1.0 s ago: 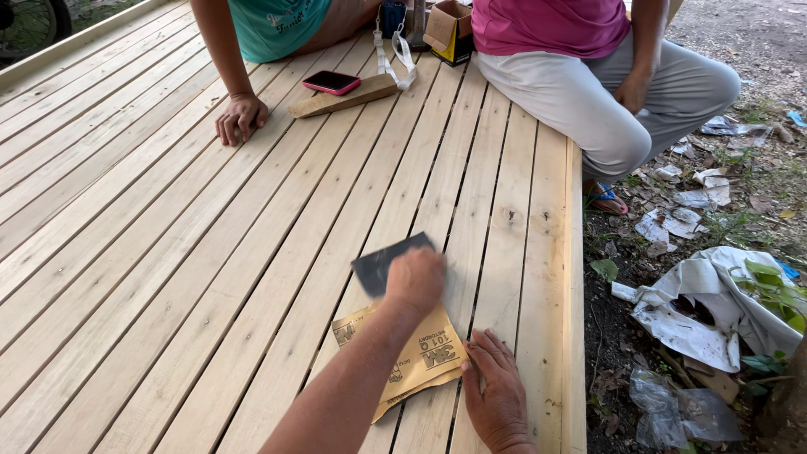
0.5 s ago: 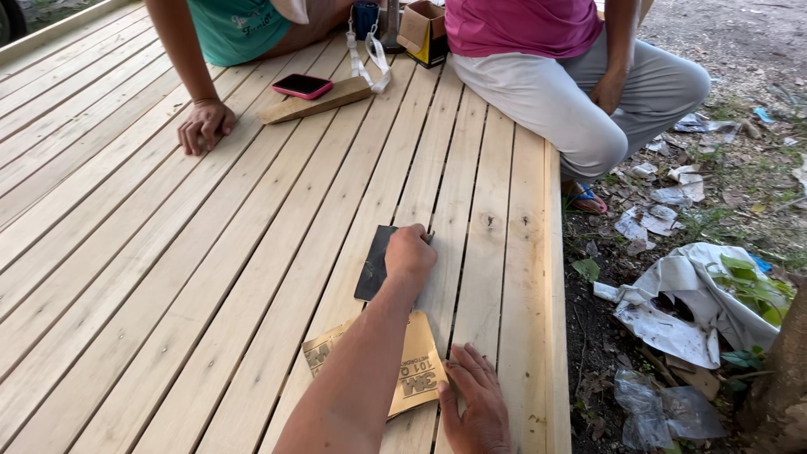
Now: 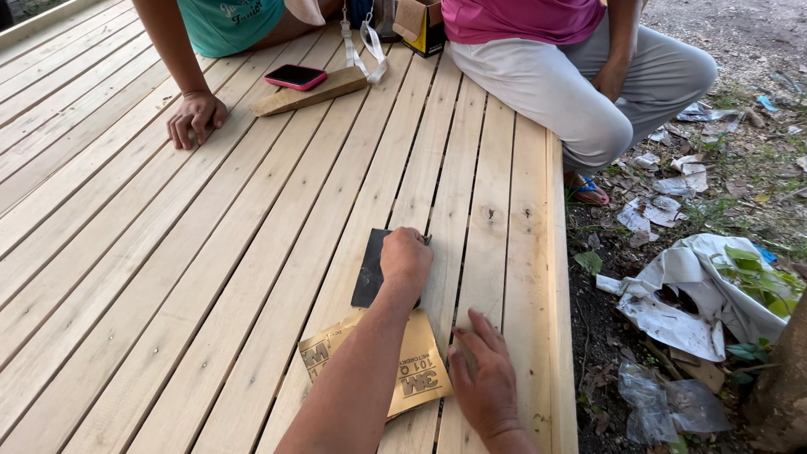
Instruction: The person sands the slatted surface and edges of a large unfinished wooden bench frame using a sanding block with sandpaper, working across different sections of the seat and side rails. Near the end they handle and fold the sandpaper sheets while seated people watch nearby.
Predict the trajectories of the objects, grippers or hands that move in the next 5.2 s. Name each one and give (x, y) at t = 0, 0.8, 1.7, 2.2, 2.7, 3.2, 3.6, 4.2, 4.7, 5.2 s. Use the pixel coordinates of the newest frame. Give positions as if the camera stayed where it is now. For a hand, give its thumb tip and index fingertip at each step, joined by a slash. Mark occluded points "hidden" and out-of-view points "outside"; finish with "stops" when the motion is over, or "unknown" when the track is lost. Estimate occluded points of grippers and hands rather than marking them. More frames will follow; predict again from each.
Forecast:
dark gray sandpaper sheet: (380, 269) (389, 250) (390, 247) (377, 290) (385, 257) (360, 325) (387, 384) (399, 398) (447, 403) (464, 446)
stack of tan 3M sandpaper sheets: (401, 363) (401, 363) (401, 363) (401, 363) (401, 363) (401, 363) (401, 363) (339, 410) (363, 416) (369, 392)
left hand: (418, 249)/(423, 245) (425, 230)/(429, 228) (425, 226)/(430, 223) (418, 267)/(422, 263) (422, 236)/(427, 234) (404, 329)/(407, 316) (383, 331)/(385, 318) (390, 357)/(380, 312) (386, 371)/(367, 327) (359, 329)/(366, 301)
right hand: (454, 352)/(457, 335) (459, 350)/(459, 333) (458, 350)/(460, 333) (462, 348)/(462, 332) (464, 347)/(459, 329) (442, 398)/(442, 376) (451, 390)/(451, 373) (452, 407)/(456, 386) (477, 408)/(502, 393) (508, 392)/(514, 376)

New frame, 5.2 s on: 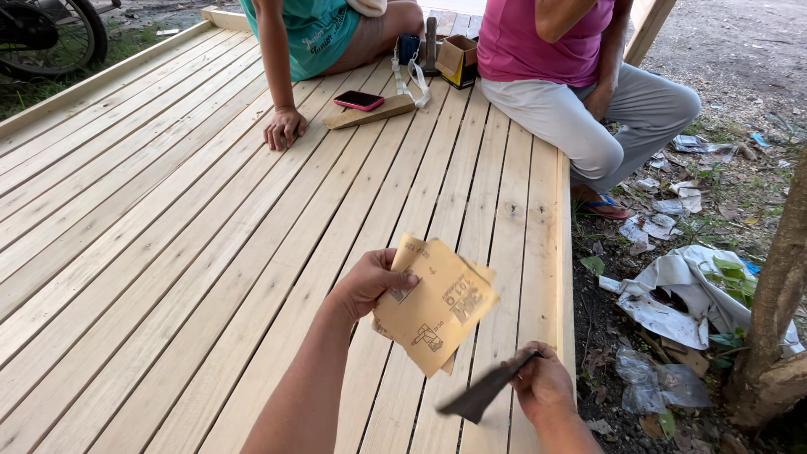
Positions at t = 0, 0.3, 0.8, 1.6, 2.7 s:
stack of tan 3M sandpaper sheets: (434, 305) (497, 366) (504, 376) (469, 353) (474, 378)
left hand: (415, 281)/(418, 265) (482, 333)/(485, 310) (500, 353)/(479, 304) (489, 349)/(476, 310) outside/(511, 407)
right hand: (522, 349)/(527, 337) (511, 307)/(492, 299) (528, 301)/(496, 303) (508, 331)/(492, 328) (510, 368)/(492, 352)

